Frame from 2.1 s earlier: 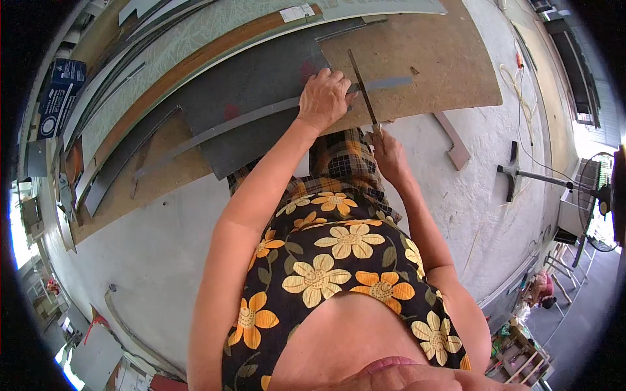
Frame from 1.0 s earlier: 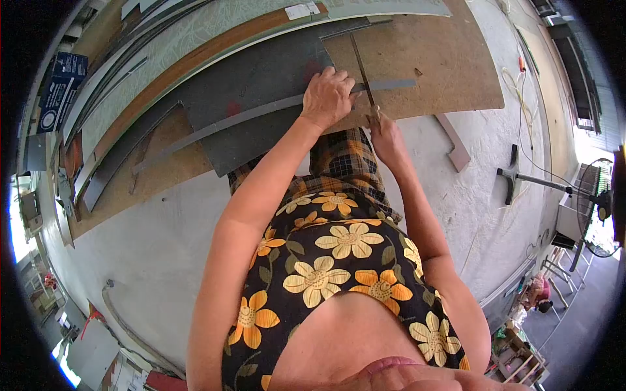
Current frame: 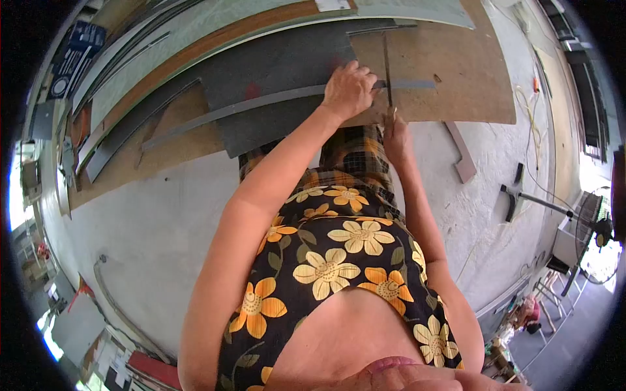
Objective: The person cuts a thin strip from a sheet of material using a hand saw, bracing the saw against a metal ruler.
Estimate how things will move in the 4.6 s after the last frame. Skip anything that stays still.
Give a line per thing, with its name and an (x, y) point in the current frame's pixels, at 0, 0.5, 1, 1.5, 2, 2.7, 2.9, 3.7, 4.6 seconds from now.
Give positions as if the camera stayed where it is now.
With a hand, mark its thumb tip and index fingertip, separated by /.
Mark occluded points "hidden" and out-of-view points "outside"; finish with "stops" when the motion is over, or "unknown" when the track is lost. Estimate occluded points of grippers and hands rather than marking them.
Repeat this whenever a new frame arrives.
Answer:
narrow-bladed hand saw: (388, 83) (394, 96) (412, 88) (390, 91) (386, 88) (389, 102) (387, 86) (390, 102) (387, 84)
long thin gray and green strip: (286, 95) (284, 93) (310, 88) (339, 84) stops
left hand: (377, 91)/(369, 84) (346, 101)/(348, 70) (292, 99)/(288, 88) (343, 91)/(341, 80) (352, 95)/(349, 79) (365, 91)/(366, 79) stops
right hand: (386, 117)/(387, 117) (392, 137)/(390, 131) (404, 128)/(401, 126) (390, 130)/(388, 128) (386, 125)/(385, 123) (390, 142)/(388, 140) (388, 121)/(387, 118) (390, 137)/(386, 135) (385, 122)/(387, 113)

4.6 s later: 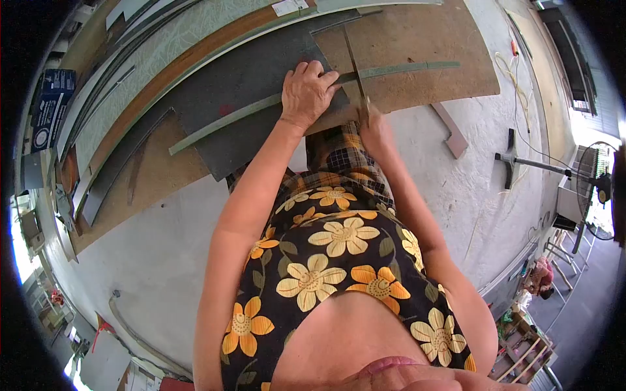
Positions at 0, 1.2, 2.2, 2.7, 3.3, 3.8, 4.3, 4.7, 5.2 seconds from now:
narrow-bladed hand saw: (357, 76) (370, 120) (368, 85) (362, 90) (361, 87) (361, 86) (359, 79) (353, 62) (370, 111)
right hand: (361, 115)/(362, 106) (373, 156)/(372, 156) (377, 135)/(381, 112) (376, 140)/(374, 99) (372, 130)/(376, 96) (371, 130)/(374, 113) (367, 122)/(368, 112) (360, 103)/(363, 94) (380, 152)/(378, 146)

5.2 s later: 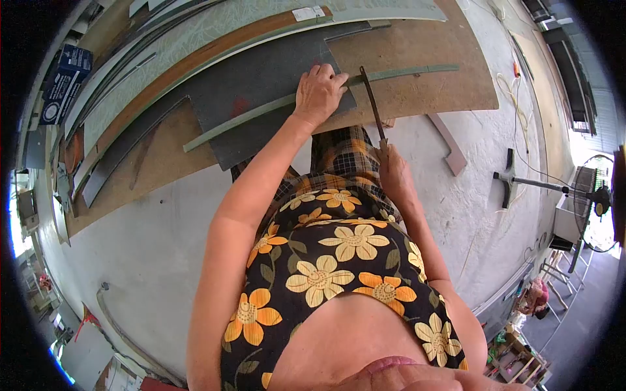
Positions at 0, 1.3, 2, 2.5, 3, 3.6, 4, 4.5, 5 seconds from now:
narrow-bladed hand saw: (377, 116) (372, 103) (368, 82) (382, 94) (369, 98) (364, 99) (359, 84) stops
left hand: (343, 89)/(344, 77) (350, 92)/(353, 83) (351, 95)/(355, 85) (350, 98)/(350, 87) (349, 97)/(347, 81) (346, 95)/(347, 85) stops
right hand: (384, 156)/(382, 150) (377, 145)/(381, 142) (371, 119)/(373, 110) (383, 142)/(385, 135) (374, 140)/(377, 136) (371, 141)/(373, 136) (366, 121)/(368, 115) stops

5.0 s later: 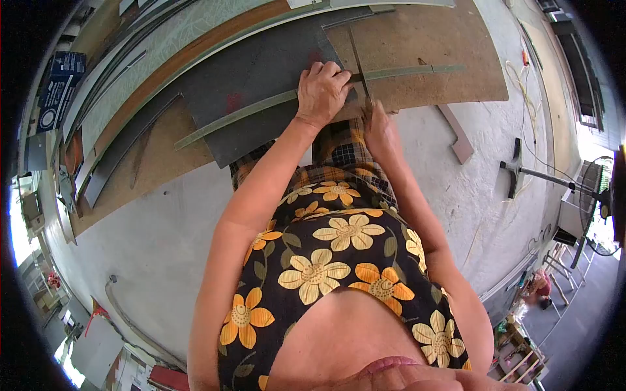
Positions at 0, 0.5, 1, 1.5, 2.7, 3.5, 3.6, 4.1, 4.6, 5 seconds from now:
narrow-bladed hand saw: (362, 75) (362, 77) (364, 82) (364, 78) (395, 75) (369, 91) (370, 91) (369, 89) (372, 98) (362, 66)
long thin gray and green strip: (316, 87) (314, 87) (314, 87) (311, 88) (348, 77) (351, 76) stops
left hand: (346, 86)/(347, 76) (347, 87)/(348, 76) (347, 86)/(347, 76) (344, 87)/(346, 73) (311, 95)/(311, 84) (339, 86)/(346, 73) stops
right hand: (368, 116)/(370, 107) (370, 124)/(373, 115) (369, 124)/(372, 113) (372, 121)/(374, 110) (401, 118)/(398, 105) (382, 134)/(382, 129) (381, 134)/(383, 130) (379, 133)/(381, 126) (382, 146)/(383, 138) (370, 106)/(373, 95)

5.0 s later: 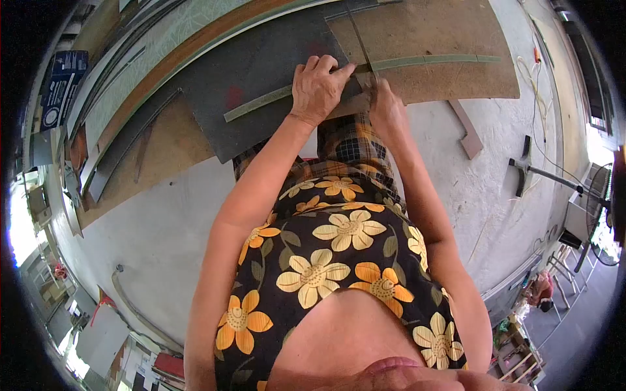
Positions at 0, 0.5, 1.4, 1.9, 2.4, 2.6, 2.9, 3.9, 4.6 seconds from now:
narrow-bladed hand saw: (367, 59) (367, 60) (367, 61) (380, 122) (395, 94) (379, 94) (372, 91) (371, 91) (377, 80)
long thin gray and green strip: (358, 69) (357, 69) (355, 69) (361, 72) (348, 65) (348, 67) (351, 71) (353, 73) (346, 74)
left hand: (343, 76)/(351, 68) (345, 76)/(351, 67) (345, 75)/(351, 67) (345, 79)/(346, 63) (336, 74)/(337, 59) (335, 77)/(335, 58) (342, 79)/(341, 67) (347, 81)/(346, 71) (346, 80)/(340, 73)
right hand: (376, 100)/(378, 88) (378, 102)/(378, 93) (376, 100)/(378, 91) (385, 166)/(387, 153) (395, 145)/(394, 137) (385, 142)/(385, 140) (379, 138)/(380, 134) (378, 138)/(379, 131) (374, 122)/(375, 112)

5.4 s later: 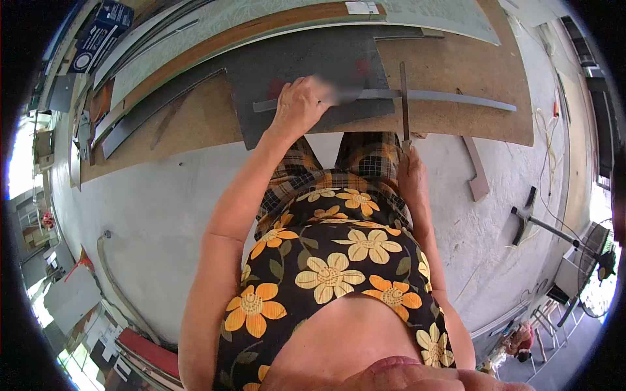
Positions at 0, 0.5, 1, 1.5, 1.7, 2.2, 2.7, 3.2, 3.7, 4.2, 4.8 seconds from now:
narrow-bladed hand saw: (405, 114) (401, 108) (398, 110) (395, 86) (397, 102) (398, 107) (396, 108) (396, 105) (395, 98) (396, 103) (402, 119)
left hand: (331, 103)/(327, 91) (325, 100)/(325, 85) (380, 100)/(382, 87) stops
right hand: (404, 156)/(404, 157) (402, 151)/(403, 148) (398, 154)/(400, 147) (395, 126)/(401, 119) (396, 145)/(399, 136) (395, 147)/(399, 138) (396, 152)/(400, 142) (397, 148)/(400, 139) (395, 140)/(401, 130) (394, 145)/(400, 137) (402, 157)/(404, 148)

